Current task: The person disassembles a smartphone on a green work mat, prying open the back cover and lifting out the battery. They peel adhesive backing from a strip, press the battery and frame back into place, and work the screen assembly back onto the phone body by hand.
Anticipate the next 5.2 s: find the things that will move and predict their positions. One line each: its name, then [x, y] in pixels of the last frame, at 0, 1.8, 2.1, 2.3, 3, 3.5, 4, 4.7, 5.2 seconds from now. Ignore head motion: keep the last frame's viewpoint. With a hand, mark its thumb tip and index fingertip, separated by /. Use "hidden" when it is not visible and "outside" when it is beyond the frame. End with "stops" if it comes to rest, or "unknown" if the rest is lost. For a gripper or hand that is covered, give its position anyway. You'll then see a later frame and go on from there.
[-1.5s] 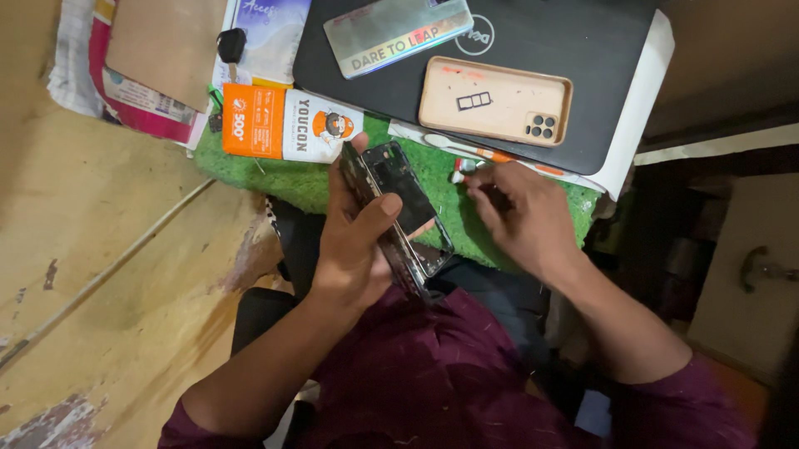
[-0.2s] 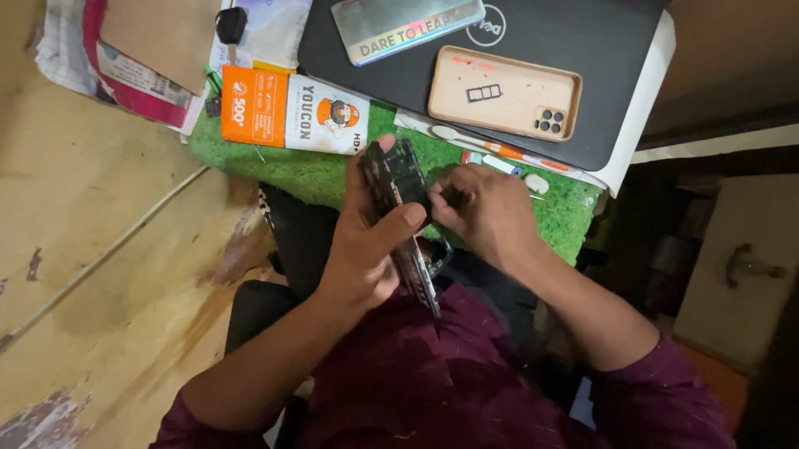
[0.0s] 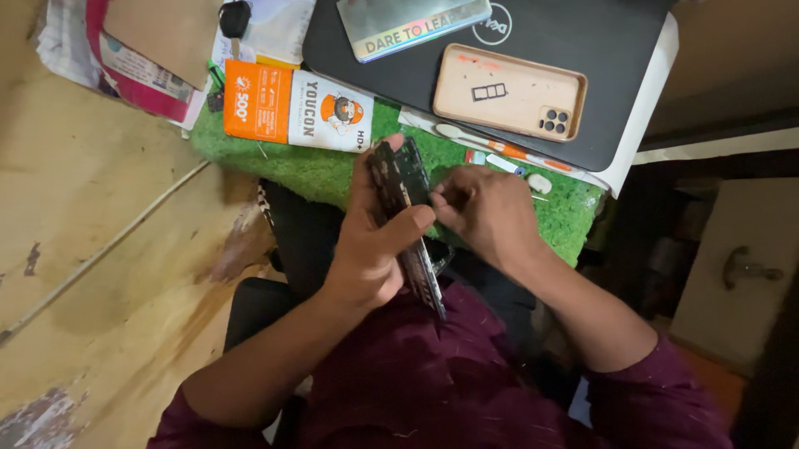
smartphone body with screen and battery: [408, 234] [405, 234] [402, 235] [403, 233] [403, 242] [421, 248] [436, 257] [428, 250] [425, 244]
black phone mid-frame: [415, 200] [417, 201] [424, 204] [425, 204] [421, 208] [431, 201] [439, 203] [433, 201] [435, 196]
left hand: [426, 215]/[396, 142] [422, 220]/[397, 147] [416, 221]/[394, 150] [418, 220]/[398, 146] [420, 222]/[403, 157] [442, 237]/[415, 153] [464, 258]/[434, 156] [458, 255]/[425, 153] [455, 239]/[419, 145]
right hand: [436, 202]/[443, 194] [474, 427]/[472, 443] unknown

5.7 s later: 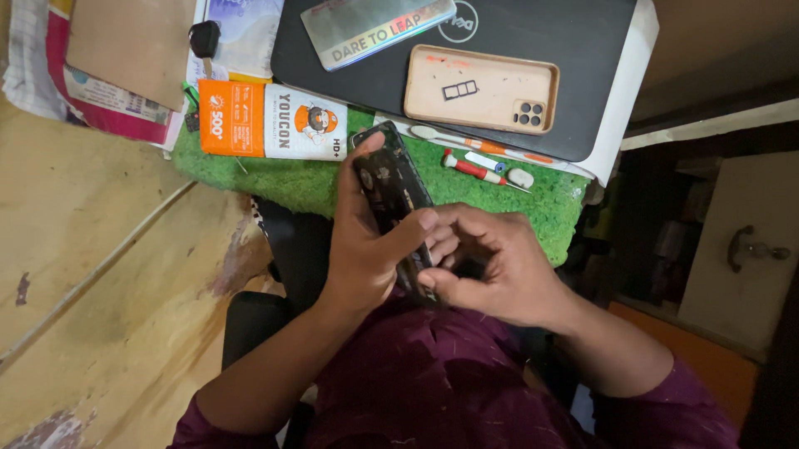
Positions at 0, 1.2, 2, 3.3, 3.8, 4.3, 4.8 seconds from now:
smartphone body with screen and battery: [398, 224] [500, 167] [432, 172] [423, 175] [418, 181] [408, 190] [407, 190]
black phone mid-frame: [407, 187] [394, 200] [391, 203] [393, 199] [392, 200] [396, 192] [403, 193]
left hand: [426, 218]/[382, 140] [393, 221]/[330, 136] [396, 246]/[332, 149] [411, 243]/[342, 143] [413, 243]/[341, 143] [416, 240]/[346, 138] [428, 233]/[356, 128]
right hand: [427, 278]/[420, 229] [506, 200]/[467, 148] [448, 183]/[459, 194] [441, 177]/[458, 196] [423, 188]/[439, 195] [415, 201]/[413, 171] [416, 209]/[413, 175]

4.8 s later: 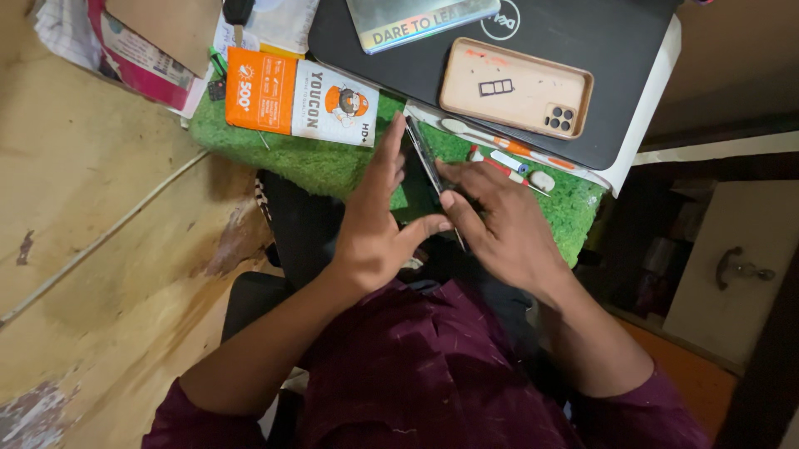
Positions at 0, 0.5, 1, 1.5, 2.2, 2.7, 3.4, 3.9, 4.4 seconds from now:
smartphone body with screen and battery: [437, 181] [448, 171] [467, 164] [442, 187] [415, 203] [444, 191] [501, 192] [504, 183] [497, 192]
black phone mid-frame: [432, 183] [443, 173] [453, 170] [439, 188] [407, 221] [443, 222] [475, 190] [500, 165] [495, 181]
left hand: [453, 225]/[394, 113] [444, 218]/[415, 109] [424, 171]/[406, 120] [416, 153]/[412, 126] [398, 156]/[390, 152] [420, 168]/[426, 164] [462, 189]/[473, 173] [468, 193]/[481, 176] [470, 198]/[483, 177]
right hand: [446, 200]/[442, 167] [454, 225]/[458, 169] [472, 222]/[482, 167] [451, 234]/[456, 180] [464, 244]/[446, 195] [519, 211]/[478, 173] [621, 206]/[553, 168] [528, 183]/[506, 144] [529, 195]/[507, 175]

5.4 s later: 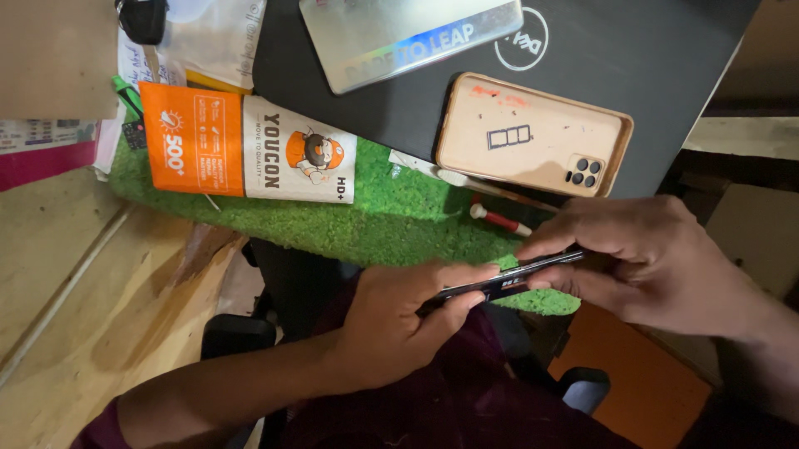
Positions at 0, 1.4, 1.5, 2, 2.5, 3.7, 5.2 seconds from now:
smartphone body with screen and battery: [502, 282] [519, 298] [522, 298] [514, 306] [526, 311] [542, 333] [530, 347]
black phone mid-frame: [502, 274] [524, 295] [526, 294] [514, 297] [526, 308] [542, 331] [531, 343]
left hand: [477, 301]/[487, 268] [484, 320]/[517, 305] [480, 321]/[512, 304] [489, 314]/[504, 289] [486, 325]/[508, 309] [484, 342]/[520, 340] [503, 362]/[508, 347]
right hand: [547, 280]/[528, 262] [554, 306]/[548, 288] [555, 308]/[548, 286] [559, 302]/[554, 285] [593, 306]/[586, 291] [589, 339]/[593, 328] [563, 348]/[565, 339]

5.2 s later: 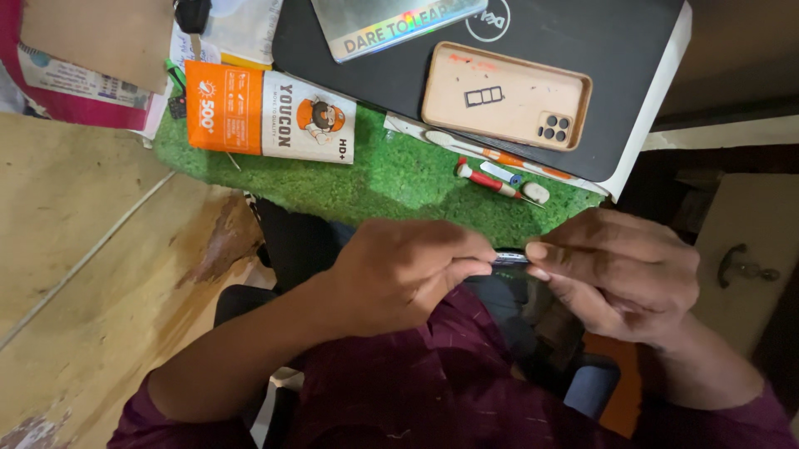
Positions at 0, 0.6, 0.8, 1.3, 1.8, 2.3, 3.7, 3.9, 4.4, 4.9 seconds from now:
smartphone body with screen and battery: [508, 259] [502, 267] [507, 267] [506, 267] [495, 228] [488, 230] [497, 245] stops
black phone mid-frame: [508, 256] [500, 260] [507, 258] [506, 261] [495, 215] [488, 220] [500, 233] [501, 229] [500, 241] [498, 237]
left hand: [484, 275]/[486, 256] [480, 280]/[474, 254] [485, 275]/[479, 254] [485, 279]/[480, 256] [462, 225]/[470, 188] [454, 217]/[461, 207] [484, 263]/[499, 251] [481, 260]/[492, 261] [488, 260]/[495, 242] [489, 248]/[488, 231]
right hand: [540, 262]/[540, 250] [542, 292]/[524, 267] [538, 286]/[533, 256] [543, 290]/[532, 267] [519, 239]/[531, 211] [511, 243]/[521, 214] [507, 249]/[518, 246] [504, 253]/[520, 249] [506, 245]/[521, 240] [507, 247]/[519, 227]

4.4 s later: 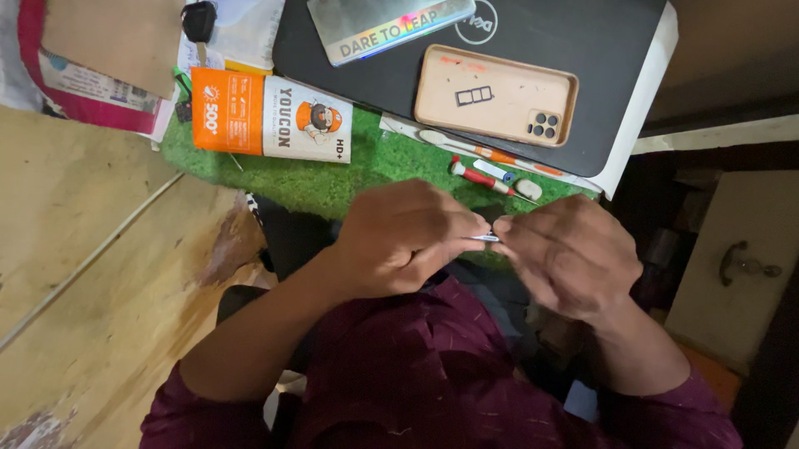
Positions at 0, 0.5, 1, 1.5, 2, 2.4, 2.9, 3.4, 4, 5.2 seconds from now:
smartphone body with screen and battery: [488, 234] [485, 232] [488, 234] [492, 246] [501, 265] [503, 272] [502, 257] [513, 264] [510, 270] [525, 236]
black phone mid-frame: [489, 231] [488, 227] [489, 224] [493, 241] [501, 258] [503, 267] [502, 251] [513, 263] [510, 269] [528, 231]
left hand: [479, 250]/[483, 230] [478, 238]/[477, 221] [477, 225]/[482, 210] [469, 244]/[482, 237] [470, 260]/[483, 252] [476, 277]/[491, 266] [467, 254]/[480, 243] [488, 272]/[499, 258] [487, 281]/[489, 274] [495, 271]/[498, 263]
right hand: [496, 236]/[509, 230] [496, 237]/[508, 217] [498, 240]/[503, 216] [499, 253]/[510, 233] [527, 263]/[519, 252] [528, 290]/[526, 270] [535, 290]/[530, 257] [539, 287]/[536, 261] [529, 294]/[530, 269] [536, 287]/[529, 290]

